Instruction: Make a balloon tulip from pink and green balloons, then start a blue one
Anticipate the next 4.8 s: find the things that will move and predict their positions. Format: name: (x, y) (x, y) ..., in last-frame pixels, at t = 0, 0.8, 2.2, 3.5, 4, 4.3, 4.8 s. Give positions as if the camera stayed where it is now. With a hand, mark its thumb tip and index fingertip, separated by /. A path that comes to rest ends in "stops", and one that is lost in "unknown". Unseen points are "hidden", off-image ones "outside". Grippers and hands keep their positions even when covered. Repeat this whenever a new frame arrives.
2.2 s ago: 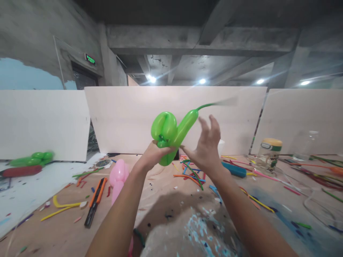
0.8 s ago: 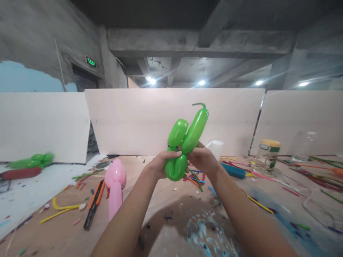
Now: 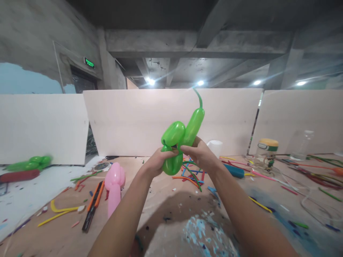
green twisted balloon with two leaf loops: (180, 143) (177, 142) (165, 166) (182, 145) (186, 147) (188, 149) (179, 141)
left hand: (180, 152)/(183, 152) (181, 152)/(181, 147) (162, 180)/(166, 174) (182, 167)/(180, 156) (175, 167)/(179, 159) (181, 163)/(182, 144) (178, 149)/(173, 141)
right hand: (181, 147)/(179, 138) (177, 147)/(176, 142) (167, 174)/(163, 166) (177, 152)/(181, 147) (179, 151)/(182, 149) (186, 142)/(184, 143) (186, 138)/(183, 141)

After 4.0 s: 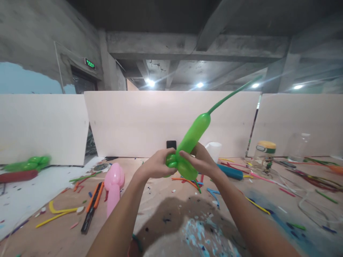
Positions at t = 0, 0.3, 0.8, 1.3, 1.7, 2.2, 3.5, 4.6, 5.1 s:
green twisted balloon with two leaf loops: (186, 148) (188, 150) (179, 142) (178, 142) (174, 140) (168, 143) (174, 148) (161, 148) (174, 143)
left hand: (175, 168)/(179, 160) (181, 164)/(182, 145) (178, 150)/(173, 142) (173, 139)/(172, 137) (169, 142)/(169, 141) (167, 143)/(162, 143) (167, 148)/(168, 144) (159, 144)/(161, 145) (152, 132)/(154, 137)
right hand: (180, 152)/(182, 150) (186, 144)/(184, 145) (186, 139)/(183, 143) (174, 143)/(173, 143) (175, 141)/(174, 144) (172, 145)/(172, 148) (172, 152)/(172, 149) (186, 152)/(189, 149) (175, 160)/(171, 155)

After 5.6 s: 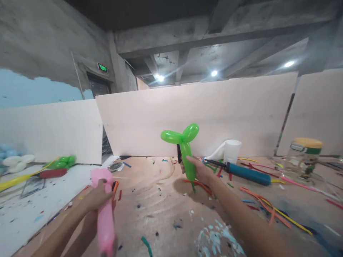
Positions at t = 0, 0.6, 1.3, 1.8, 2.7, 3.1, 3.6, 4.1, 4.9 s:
green twisted balloon with two leaf loops: (185, 146) (186, 154) (182, 162) (197, 162) (196, 176) (187, 166) (193, 184) stops
pink balloon tulip blossom: (105, 200) (166, 129) (166, 133) (162, 140) (163, 144) (156, 141) (166, 132) (175, 118) (190, 122)
left hand: (113, 188)/(106, 183) (174, 147)/(165, 140) (174, 154)/(170, 152) (161, 147)/(166, 149) (165, 148)/(164, 150) (158, 146)/(156, 150) (158, 145)/(171, 143) (181, 176)/(189, 178) (177, 181)/(184, 180)
right hand: (186, 158)/(183, 162) (191, 164)/(182, 165) (189, 171)/(180, 168) (199, 163)/(194, 164) (196, 176)/(198, 176) (192, 170)/(194, 166) (171, 176)/(172, 169) (182, 163)/(184, 157) (181, 168)/(181, 162)

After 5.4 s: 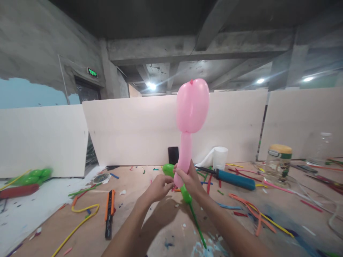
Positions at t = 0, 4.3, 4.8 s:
pink balloon tulip blossom: (190, 121) (168, 159) (170, 158)
right hand: (178, 168)/(179, 164) (168, 175)/(168, 185) (169, 175)/(171, 185)

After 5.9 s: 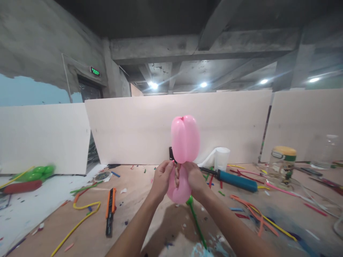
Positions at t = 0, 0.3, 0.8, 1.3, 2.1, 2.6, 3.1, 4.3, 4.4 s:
pink balloon tulip blossom: (184, 151) (186, 149) (183, 150) (187, 144) (176, 150) (177, 151) (171, 155) (185, 158) (186, 157)
left hand: (174, 162)/(175, 167) (175, 161)/(178, 164) (192, 190)/(192, 170) (182, 170)/(184, 162) (175, 170)/(178, 175) (174, 169)/(177, 171) (174, 171)/(177, 176) (181, 171)/(186, 169) (181, 171)/(186, 168)
right hand: (181, 162)/(177, 166) (183, 160)/(178, 164) (184, 164)/(178, 169) (180, 160)/(173, 162) (176, 165)/(172, 176) (176, 164)/(168, 168) (176, 169)/(173, 178) (178, 165)/(172, 174) (178, 164)/(172, 173)

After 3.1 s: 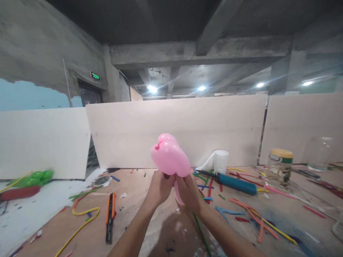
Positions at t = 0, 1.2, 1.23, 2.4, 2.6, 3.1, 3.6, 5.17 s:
pink balloon tulip blossom: (171, 158) (185, 161) (186, 160) (167, 165) (164, 168) (173, 160) (179, 157) (166, 151)
left hand: (174, 175)/(177, 179) (181, 174)/(186, 172) (182, 174)/(186, 171) (177, 176)/(181, 178) (177, 175)/(180, 183) (179, 174)/(184, 175) (180, 171)/(188, 175) (165, 162)/(167, 171)
right hand: (176, 172)/(173, 181) (178, 168)/(173, 178) (178, 168)/(172, 177) (176, 174)/(171, 182) (175, 174)/(168, 178) (178, 171)/(180, 184) (177, 171)/(179, 182) (167, 215)/(161, 202)

